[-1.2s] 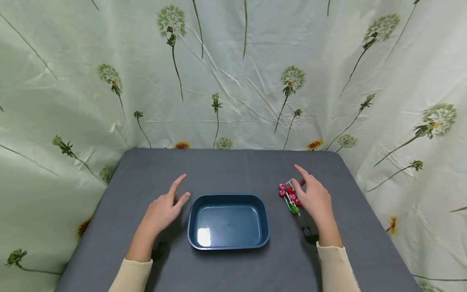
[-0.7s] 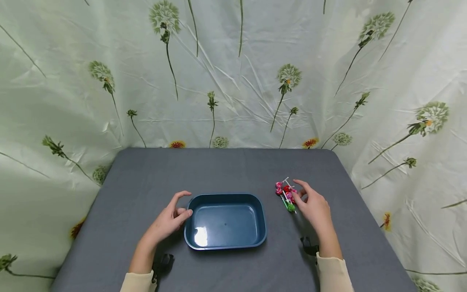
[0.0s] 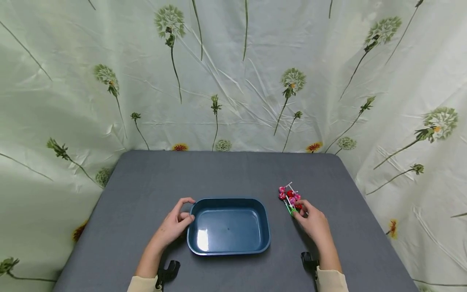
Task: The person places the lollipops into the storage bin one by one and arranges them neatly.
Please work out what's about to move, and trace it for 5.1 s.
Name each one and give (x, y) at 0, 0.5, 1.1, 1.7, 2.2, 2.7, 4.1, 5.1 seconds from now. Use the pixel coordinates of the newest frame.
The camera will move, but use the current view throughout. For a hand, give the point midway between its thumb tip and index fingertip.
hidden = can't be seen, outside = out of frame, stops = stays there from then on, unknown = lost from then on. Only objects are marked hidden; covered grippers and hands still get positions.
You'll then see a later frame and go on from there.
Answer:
blue plastic storage bin: (228, 227) (232, 227) (237, 226) stops
green lollipop: (293, 212) (294, 212) (293, 212) (294, 212) (294, 211) (293, 204) (243, 212) (222, 227)
left hand: (191, 211) (195, 212) (202, 214) stops
right hand: (294, 211) (293, 215) (290, 215) (293, 215) (294, 214) (293, 207) (241, 215) (220, 230)

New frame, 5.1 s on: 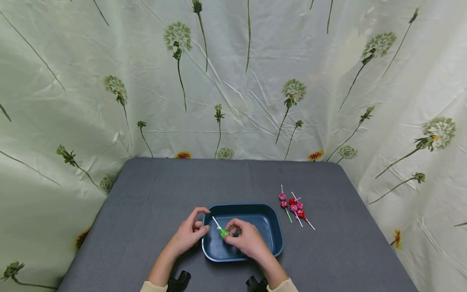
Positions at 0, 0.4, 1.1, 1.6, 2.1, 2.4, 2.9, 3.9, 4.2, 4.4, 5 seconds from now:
green lollipop: (224, 234) (222, 236) (215, 244) stops
right hand: (222, 237) (220, 239) (217, 244) (224, 235) (255, 213) (271, 203) (281, 199) (282, 203) (282, 204) (282, 204) (283, 208)

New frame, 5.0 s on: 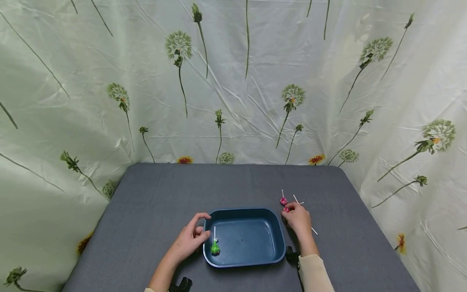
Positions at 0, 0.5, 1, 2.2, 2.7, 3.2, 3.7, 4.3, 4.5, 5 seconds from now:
dark pink lollipop with green stick: (286, 209) (288, 209) (289, 205) (259, 210) (245, 217) (234, 223) (226, 229) (223, 233) (222, 234) (222, 237)
right hand: (285, 212) (286, 211) (284, 206) (254, 213) (240, 219) (228, 225) (220, 231) (217, 237) stops

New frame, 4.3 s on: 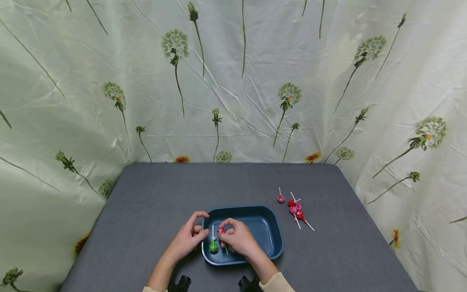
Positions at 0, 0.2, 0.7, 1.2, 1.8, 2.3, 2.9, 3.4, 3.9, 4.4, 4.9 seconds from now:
right hand: (215, 236) (215, 237) (214, 238) (213, 239) (220, 227) (242, 212) (276, 206) (288, 205) (293, 207) (294, 211) (294, 214)

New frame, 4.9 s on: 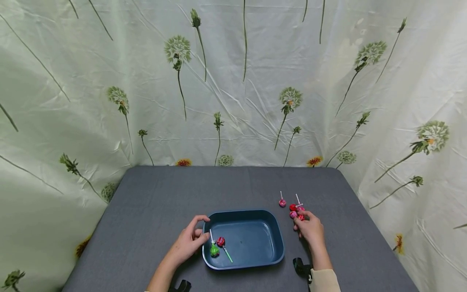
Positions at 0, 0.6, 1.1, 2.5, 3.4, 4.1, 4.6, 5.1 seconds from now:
red lollipop with white stick: (301, 217) (303, 218) (303, 219) (291, 209) (268, 212) (244, 224) (236, 231) (231, 236)
right hand: (296, 218) (298, 219) (298, 220) (286, 210) (261, 213) (237, 226) (229, 233) (224, 242)

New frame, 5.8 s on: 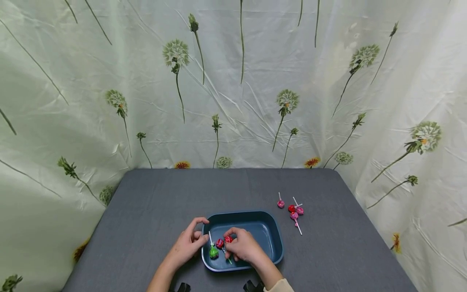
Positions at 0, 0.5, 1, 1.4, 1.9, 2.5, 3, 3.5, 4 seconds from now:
right hand: (220, 245) (220, 246) (225, 235) (241, 222) (265, 213) (282, 208) (288, 209) (287, 212) (284, 216)

